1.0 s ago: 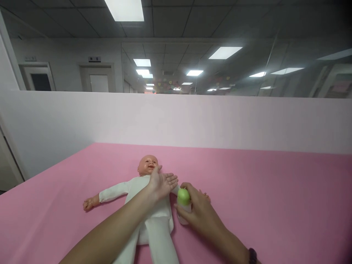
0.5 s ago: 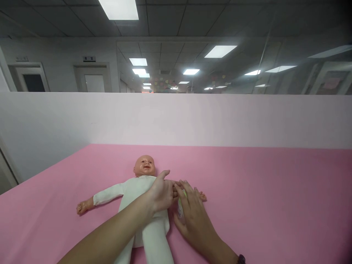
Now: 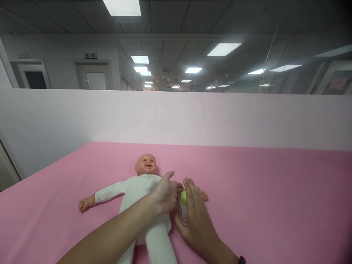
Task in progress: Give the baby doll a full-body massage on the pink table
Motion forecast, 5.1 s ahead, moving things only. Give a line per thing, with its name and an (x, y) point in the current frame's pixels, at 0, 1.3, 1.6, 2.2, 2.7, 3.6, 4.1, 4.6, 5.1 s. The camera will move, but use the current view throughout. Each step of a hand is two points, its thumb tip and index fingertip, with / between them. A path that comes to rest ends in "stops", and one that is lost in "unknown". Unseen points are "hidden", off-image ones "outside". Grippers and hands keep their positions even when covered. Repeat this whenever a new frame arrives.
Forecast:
small clear bottle with green cap: (184, 205) (187, 203) (187, 205) (228, 188) (232, 196) stops
left hand: (175, 172)/(190, 186) (170, 169)/(184, 182) (162, 163)/(174, 172) (156, 157)/(168, 164) (148, 149)/(165, 154) (94, 189)/(105, 136) unknown
right hand: (180, 207)/(184, 183) (181, 203)/(184, 182) (185, 198)/(184, 192) (225, 178)/(228, 179) (191, 172)/(204, 154) unknown

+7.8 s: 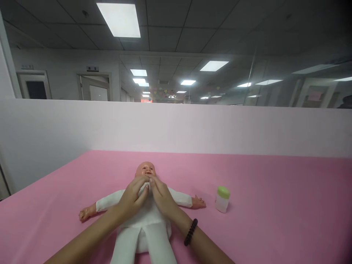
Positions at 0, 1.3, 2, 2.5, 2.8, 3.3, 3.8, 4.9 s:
left hand: (149, 185)/(155, 181) (144, 201)/(141, 185) (145, 208)/(148, 190) (146, 206)/(143, 187) (143, 202)/(138, 188) (146, 212)/(151, 193) (149, 210)/(143, 190) (152, 213)/(150, 193)
right hand: (151, 176)/(144, 174) (146, 197)/(151, 184) (147, 205)/(139, 202) (147, 200)/(145, 186) (154, 198)/(156, 186) (150, 208)/(141, 196) (149, 203)/(149, 188) (151, 211)/(148, 193)

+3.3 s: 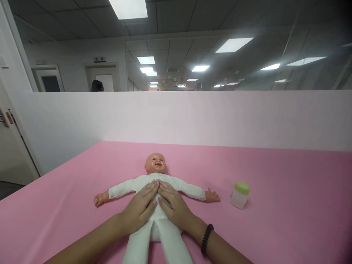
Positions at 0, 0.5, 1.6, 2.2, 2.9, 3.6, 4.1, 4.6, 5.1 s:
left hand: (155, 201)/(160, 183) (159, 199)/(153, 180) (162, 203)/(160, 183) (148, 188)/(145, 176) (163, 206)/(162, 183) (152, 193)/(153, 179) (158, 208)/(160, 183) (157, 196)/(149, 178) (157, 208)/(163, 187)
right hand: (159, 198)/(151, 186) (159, 193)/(159, 178) (160, 200)/(157, 183) (166, 195)/(170, 182) (161, 201)/(158, 183) (169, 195)/(166, 184) (162, 202)/(157, 185) (162, 197)/(166, 179) (168, 201)/(158, 191)

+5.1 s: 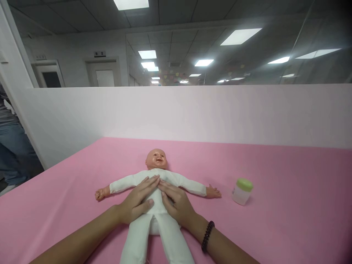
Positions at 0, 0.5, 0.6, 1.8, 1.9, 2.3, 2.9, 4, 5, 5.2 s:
left hand: (153, 200)/(159, 180) (156, 200)/(158, 177) (156, 198)/(157, 175) (152, 202)/(159, 178) (152, 203)/(160, 180) (145, 185)/(150, 172) (144, 182)/(146, 169) (119, 187)/(121, 181) (114, 190)/(121, 178) (114, 185)/(113, 182)
right hand: (164, 193)/(154, 183) (157, 195)/(153, 179) (157, 194)/(154, 177) (166, 188)/(161, 177) (166, 188)/(161, 177) (175, 185)/(171, 175) (191, 192)/(194, 190) (213, 201)/(206, 194) unknown

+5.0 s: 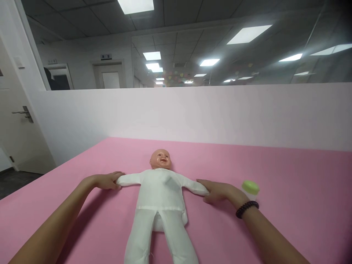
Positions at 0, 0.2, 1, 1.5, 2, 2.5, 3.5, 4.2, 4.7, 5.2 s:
left hand: (119, 188)/(126, 177) (119, 183)/(119, 180) (128, 166)/(128, 162) (131, 165)/(133, 165) (137, 171)/(136, 165) (144, 180)/(147, 171) (142, 179)/(147, 172) (130, 172)/(129, 170) (132, 169)/(129, 168) (131, 166)/(127, 165)

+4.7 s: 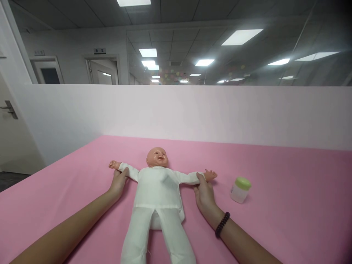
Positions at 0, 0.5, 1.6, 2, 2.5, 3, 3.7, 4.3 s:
left hand: (128, 168)/(125, 166) (126, 165)/(122, 164) (139, 178)/(147, 169) (128, 170)/(121, 167) (125, 172)/(122, 169) (137, 175)/(137, 164) (140, 181)/(149, 173) (127, 173)/(123, 171)
right hand: (198, 173)/(203, 169) (197, 170)/(203, 165) (180, 189)/(173, 179) unknown

